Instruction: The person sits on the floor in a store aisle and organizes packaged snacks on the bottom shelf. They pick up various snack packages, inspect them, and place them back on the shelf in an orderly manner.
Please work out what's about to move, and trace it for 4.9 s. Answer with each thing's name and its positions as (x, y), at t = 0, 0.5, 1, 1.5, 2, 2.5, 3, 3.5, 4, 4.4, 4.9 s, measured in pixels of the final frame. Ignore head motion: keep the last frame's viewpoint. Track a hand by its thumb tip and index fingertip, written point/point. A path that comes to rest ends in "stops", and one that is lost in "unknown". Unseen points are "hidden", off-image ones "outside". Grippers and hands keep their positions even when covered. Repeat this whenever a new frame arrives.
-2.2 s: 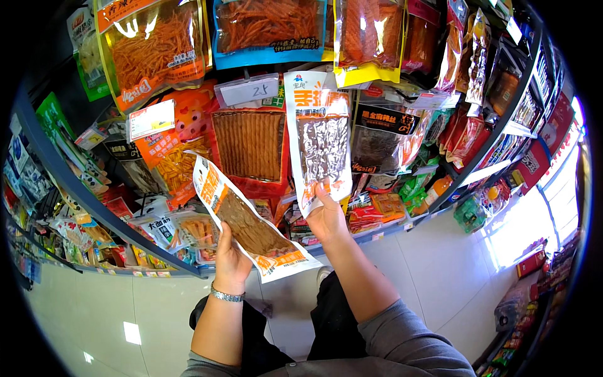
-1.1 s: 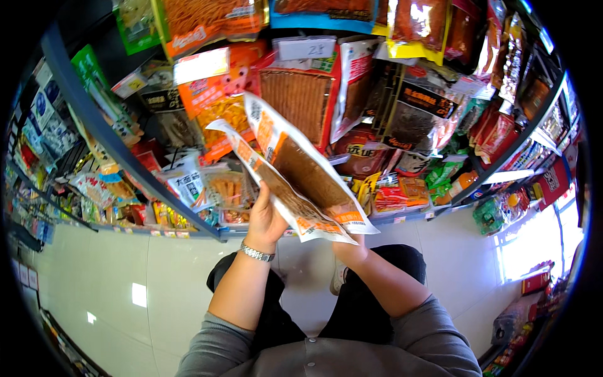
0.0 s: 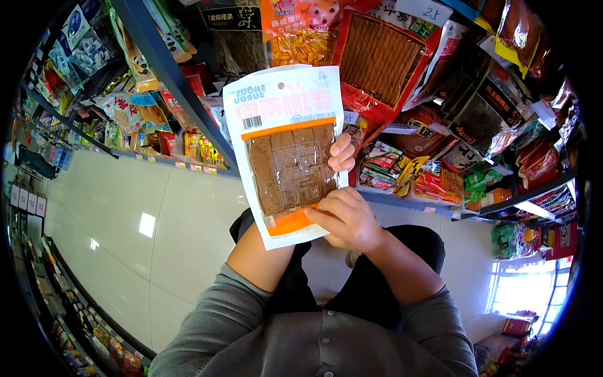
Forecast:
white and orange dried tofu snack packet: (287, 160) (295, 161) (298, 161) (290, 159) (299, 159) (302, 160) (296, 161) (301, 164) stops
white and red dried tofu snack packet: (439, 64) (439, 64) (439, 64) (439, 64) (439, 64) (443, 67) (452, 76) (459, 78) (458, 79) (460, 80) (463, 88)
left hand: (310, 125)/(328, 147) (316, 127)/(337, 152) (320, 127)/(338, 157) (316, 130)/(328, 144) (315, 130)/(337, 148) (315, 132)/(342, 147) (310, 132)/(337, 145) (318, 133)/(345, 151) (318, 138)/(345, 150) (317, 135)/(345, 147) (322, 138)/(343, 155)
right hand: (323, 226)/(311, 212) (322, 226)/(312, 212) (322, 228)/(312, 211) (425, 137)/(425, 125) (426, 117)/(413, 112) (425, 122)/(416, 115) (432, 120)/(429, 121) (431, 133)/(428, 115) (432, 123)/(425, 114) (419, 127)/(419, 120) (446, 126)/(441, 117)

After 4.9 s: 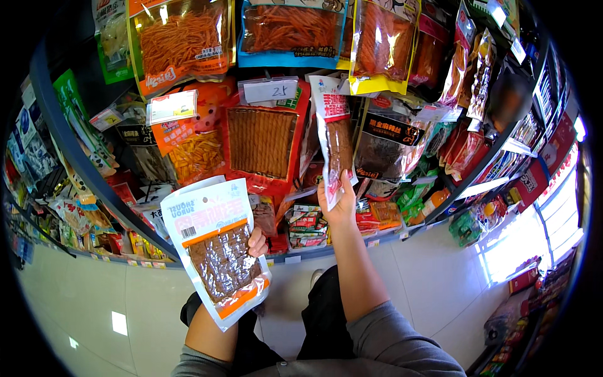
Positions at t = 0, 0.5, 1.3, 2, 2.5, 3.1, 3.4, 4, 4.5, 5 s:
white and orange dried tofu snack packet: (220, 254) (220, 254) (224, 253) (220, 252) (221, 288) (215, 295) (217, 296) (214, 264) (215, 262) (205, 262)
white and red dried tofu snack packet: (335, 141) (330, 149) (339, 151) (317, 171) (217, 254) (203, 256) (206, 254) (295, 179) (331, 163) (345, 156)
left hand: (229, 226)/(250, 236) (226, 226)/(248, 237) (229, 224)/(251, 235) (229, 224)/(248, 237) (234, 221)/(253, 231) (232, 220)/(254, 225) (230, 219)/(253, 222) (210, 226)/(243, 220) (217, 227)/(237, 230) (211, 228)/(228, 233)
right hand: (346, 172)/(339, 166) (331, 184)/(319, 178) (339, 188)/(324, 181) (322, 206)/(312, 198) (280, 268)/(264, 257) (272, 274)/(253, 264) (271, 273)/(258, 260) (325, 213)/(323, 196) (342, 195)/(336, 182) (351, 189)/(344, 176)

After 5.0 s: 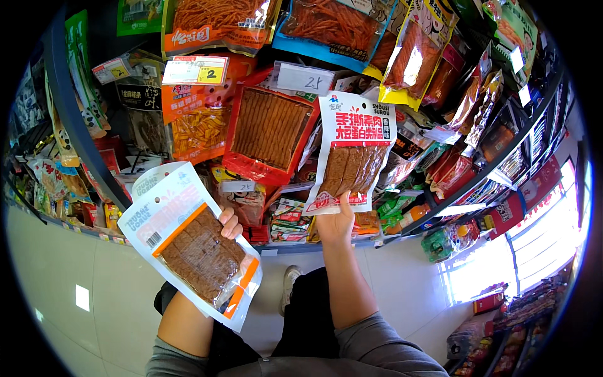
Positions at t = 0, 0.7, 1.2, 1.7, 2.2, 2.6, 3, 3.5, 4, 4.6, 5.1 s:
white and orange dried tofu snack packet: hidden hidden hidden hidden hidden (209, 284) (203, 242) (199, 241) (193, 244) (193, 244) (205, 219)
white and orange dried tofu snack packet: (195, 247) (194, 248) (193, 247) (193, 242) (202, 248) (211, 244) (314, 170) (342, 159) (345, 155) (338, 148) (338, 138)
white and red dried tofu snack packet: (351, 157) (348, 146) (338, 134) (338, 134) (338, 134) (338, 134) (338, 134) (338, 134) (338, 134) hidden hidden
left hand: (205, 211)/(223, 217) (204, 212)/(218, 218) (200, 212)/(215, 218) (196, 213)/(208, 217) (198, 213)/(210, 216) (203, 222)/(213, 223) (207, 222)/(219, 223) (208, 223)/(216, 224) (199, 217)/(211, 226) (201, 223)/(213, 225) (201, 216)/(211, 212)
right hand: (347, 190)/(342, 176) (348, 181)/(342, 169) (292, 205)/(283, 197) (250, 286)/(233, 247) (257, 270)/(240, 255) (254, 265)/(248, 249) (307, 211)/(313, 204) (331, 191)/(333, 183) (330, 186)/(332, 178) (331, 178)/(331, 174) (296, 204)/(280, 203)

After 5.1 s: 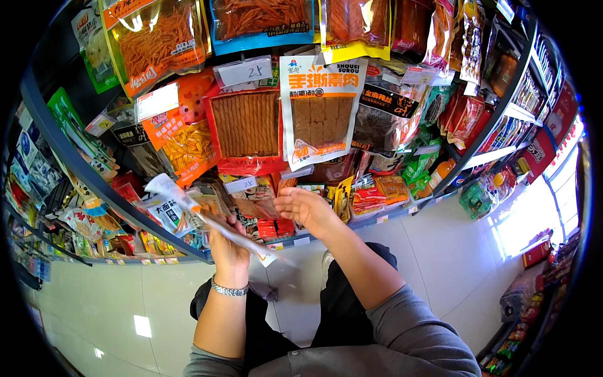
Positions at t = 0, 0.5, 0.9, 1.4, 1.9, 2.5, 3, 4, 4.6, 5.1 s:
white and orange dried tofu snack packet: (217, 222) (246, 188) (296, 155) (326, 126) (324, 131) (336, 127) (327, 120) (323, 114) stops
left hand: (212, 220)/(221, 215) (218, 216)/(226, 201) (257, 217)/(261, 201) (247, 214)/(255, 202) (243, 213)/(251, 203) (239, 213)/(248, 204) (236, 213)/(246, 204) (262, 217)/(268, 212) (299, 244)/(291, 230) (301, 251)/(294, 237)
right hand: (298, 189)/(285, 191) (284, 209)/(288, 200) (321, 182)/(323, 176) (340, 161)/(336, 155) (334, 164)/(327, 158) (337, 160)/(332, 155) (338, 154)/(336, 149) (341, 180)/(340, 177) (353, 155)/(355, 147) (355, 152)/(356, 144)

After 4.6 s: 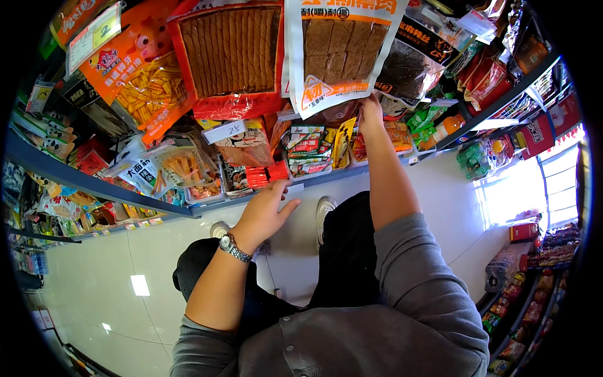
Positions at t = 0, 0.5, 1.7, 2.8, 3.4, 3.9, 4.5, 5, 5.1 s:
dark red snack bag with gold label: (339, 112) (342, 112) (329, 126) (350, 116) (356, 123) (350, 111) (345, 113) (337, 111) (336, 111)
left hand: (298, 202)/(288, 184) (300, 210)/(291, 192) (294, 217)/(285, 196) (298, 220)/(289, 199) (306, 218)/(299, 196) (303, 217)/(296, 197) stops
right hand: (358, 95)/(360, 86) (361, 92)/(362, 83) (349, 112)/(354, 106) (366, 100)/(362, 94) (365, 104)/(362, 102) (364, 93)/(359, 88) (354, 89)/(355, 85) (347, 92)/(350, 87) (352, 93)/(353, 88)

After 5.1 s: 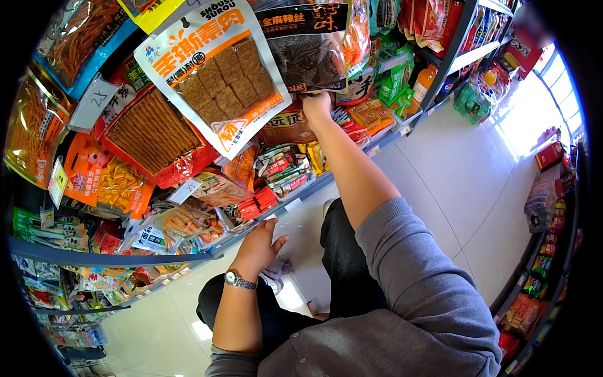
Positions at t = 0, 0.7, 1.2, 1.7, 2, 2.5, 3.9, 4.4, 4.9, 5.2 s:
white and orange dried tofu snack packet: (219, 77) (219, 77) (219, 77) (227, 77) (230, 78) hidden (211, 84) (210, 84) (204, 87) (204, 87)
dark red snack bag with gold label: (286, 124) (292, 122) (299, 125) (295, 126) (292, 124) (285, 123) (289, 123) (286, 124) stops
left hand: (287, 237)/(276, 219) (275, 189)/(275, 174) (270, 121)/(271, 111) (252, 121)/(257, 106) (248, 124)/(258, 107) unknown
right hand: (306, 96)/(306, 90) (302, 94)/(302, 89) (302, 99)/(303, 98) (296, 104)/(298, 102) (294, 99)/(294, 97) (291, 100)/(295, 97) (295, 95)/(300, 83) (286, 100)/(291, 86) (289, 97)/(298, 77) (289, 96)/(298, 77)

